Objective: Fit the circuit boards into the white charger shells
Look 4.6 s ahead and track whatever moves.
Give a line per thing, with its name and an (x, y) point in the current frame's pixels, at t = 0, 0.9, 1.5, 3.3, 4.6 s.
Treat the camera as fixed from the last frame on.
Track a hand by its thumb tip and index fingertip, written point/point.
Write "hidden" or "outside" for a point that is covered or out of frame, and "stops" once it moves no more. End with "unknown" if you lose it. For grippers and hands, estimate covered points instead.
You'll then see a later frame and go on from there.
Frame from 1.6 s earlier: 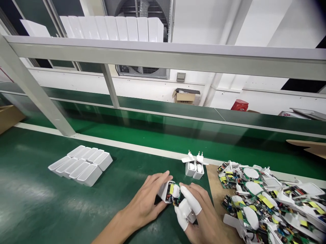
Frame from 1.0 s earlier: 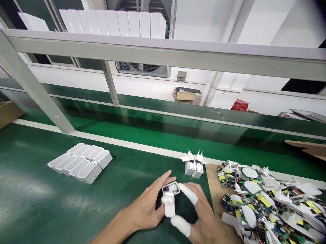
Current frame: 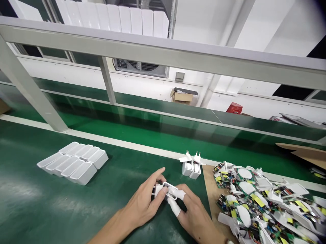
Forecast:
white charger shell: (168, 192) (169, 184) (174, 164) (180, 165) (180, 165)
circuit board with plug cap: (168, 189) (177, 175) (181, 156) (181, 161) (181, 161)
white charger shell: (99, 159) (99, 159) (99, 159) (99, 160) (153, 178)
left hand: (163, 187)/(166, 170) (164, 194)/(163, 169) (173, 171)/(171, 153) (101, 164)/(105, 166) (156, 186)/(154, 178)
right hand: (174, 199)/(168, 192) (176, 189)/(171, 180) (180, 204)/(172, 190) unknown

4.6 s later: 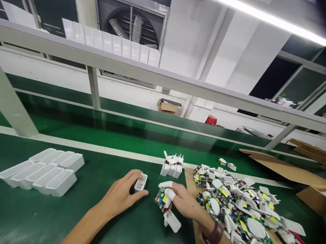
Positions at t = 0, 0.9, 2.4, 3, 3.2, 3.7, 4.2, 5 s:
white charger shell: (141, 182) (148, 183) (154, 186) (158, 186) (158, 186) (155, 182) (158, 183) (158, 188)
circuit board with plug cap: (164, 199) (161, 192) (159, 190) (158, 192) (156, 189) (157, 186) (154, 188) (156, 179)
left hand: (144, 189)/(142, 182) (143, 199)/(148, 170) (148, 197)/(157, 173) (151, 202)/(158, 175) (151, 196)/(154, 171) (156, 204)/(147, 167) (147, 189)/(149, 169) (157, 206)/(154, 172)
right hand: (169, 186)/(162, 185) (171, 200)/(166, 182) (168, 201)/(167, 179) (163, 205)/(166, 180) (164, 199)/(162, 186) (164, 199)/(156, 189) (160, 199)/(154, 189) (163, 191)/(155, 187)

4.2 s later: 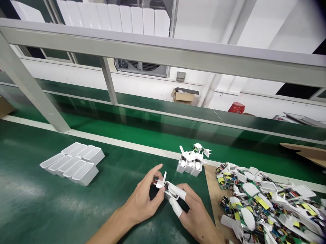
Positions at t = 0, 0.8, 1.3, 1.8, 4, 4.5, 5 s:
white charger shell: (181, 165) (181, 165) (181, 165) (179, 163) (115, 115) stops
white charger shell: (171, 192) hidden (184, 181) (205, 175) (110, 114) stops
circuit board with plug cap: (169, 187) (170, 179) (167, 159) (172, 154) hidden hidden hidden
white charger shell: (86, 174) (86, 174) (86, 174) (86, 174) (86, 174) (81, 174) (158, 176)
circuit board with plug cap: (198, 148) (198, 148) (198, 148) (198, 148) (179, 185) (182, 192) (176, 202)
assembled white charger: (190, 166) (190, 166) (190, 166) (187, 165) (121, 117) stops
assembled white charger: (197, 168) (197, 168) (197, 168) (195, 168) (127, 118) stops
left hand: (161, 187)/(162, 166) (172, 207)/(167, 172) (169, 169)/(163, 146) (175, 165)/(168, 144) (176, 197)/(183, 185) (80, 171)/(81, 173) (164, 183)/(160, 182)
right hand: (176, 199)/(168, 189) (179, 194)/(170, 186) (196, 179)/(202, 167) (186, 174)/(193, 158) (184, 185)/(187, 171) (183, 194)/(180, 180) (184, 200)/(179, 180)

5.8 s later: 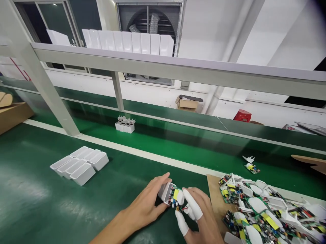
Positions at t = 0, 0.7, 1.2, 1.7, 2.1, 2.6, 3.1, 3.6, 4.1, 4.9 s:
circuit board with plug cap: (176, 198) (177, 196) (178, 198) (177, 197) (177, 195) (177, 196) (177, 195) (177, 196) (177, 196) (169, 191)
left hand: (164, 201)/(169, 174) (166, 199)/(173, 176) (169, 202)/(174, 178) (171, 204)/(173, 177) (169, 201)/(171, 175) (168, 201)/(171, 175) (168, 201)/(170, 175) (170, 202)/(171, 176) (170, 204)/(173, 178) (170, 201)/(165, 169)
right hand: (185, 210)/(184, 192) (188, 209)/(185, 190) (188, 210)/(185, 191) (187, 210)/(184, 190) (186, 209)/(187, 190) (186, 208)/(186, 191) (186, 207)/(185, 191) (185, 207)/(185, 191) (184, 208)/(184, 191) (181, 210)/(173, 200)

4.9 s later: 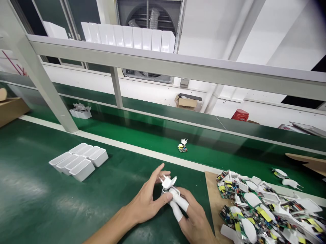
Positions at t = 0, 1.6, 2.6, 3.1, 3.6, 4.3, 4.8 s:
white charger shell: (171, 192) (177, 195) (195, 177) stops
circuit board with plug cap: (169, 186) (181, 183) (197, 172) stops
white charger shell: (100, 157) (100, 157) (100, 157) (100, 157) (97, 158) (162, 183) (162, 183)
circuit board with plug cap: (182, 147) (182, 147) (154, 137) (163, 159) (161, 202) (173, 200) (174, 197)
left hand: (170, 196)/(165, 165) (176, 208)/(177, 179) (161, 140)/(158, 133) (164, 167)/(164, 152) (106, 159)/(111, 154) (162, 195)/(164, 174) (160, 198)/(163, 167)
right hand: (181, 204)/(172, 194) (185, 190)/(176, 186) unknown

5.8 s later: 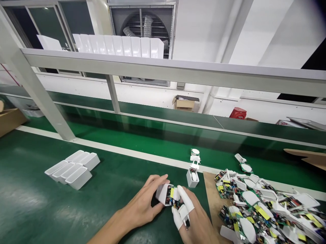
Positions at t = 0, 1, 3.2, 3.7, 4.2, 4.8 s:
white charger shell: (163, 194) (164, 194) hidden hidden hidden (167, 202)
circuit board with plug cap: (195, 153) (195, 153) (201, 149) (240, 157) (281, 206) hidden
left hand: (159, 200)/(168, 176) (160, 200)/(169, 175) (195, 152)/(197, 145) (233, 168)/(231, 160) (250, 216)/(261, 193) (205, 171)/(204, 162)
right hand: (181, 209)/(179, 188) (187, 213)/(181, 188) unknown

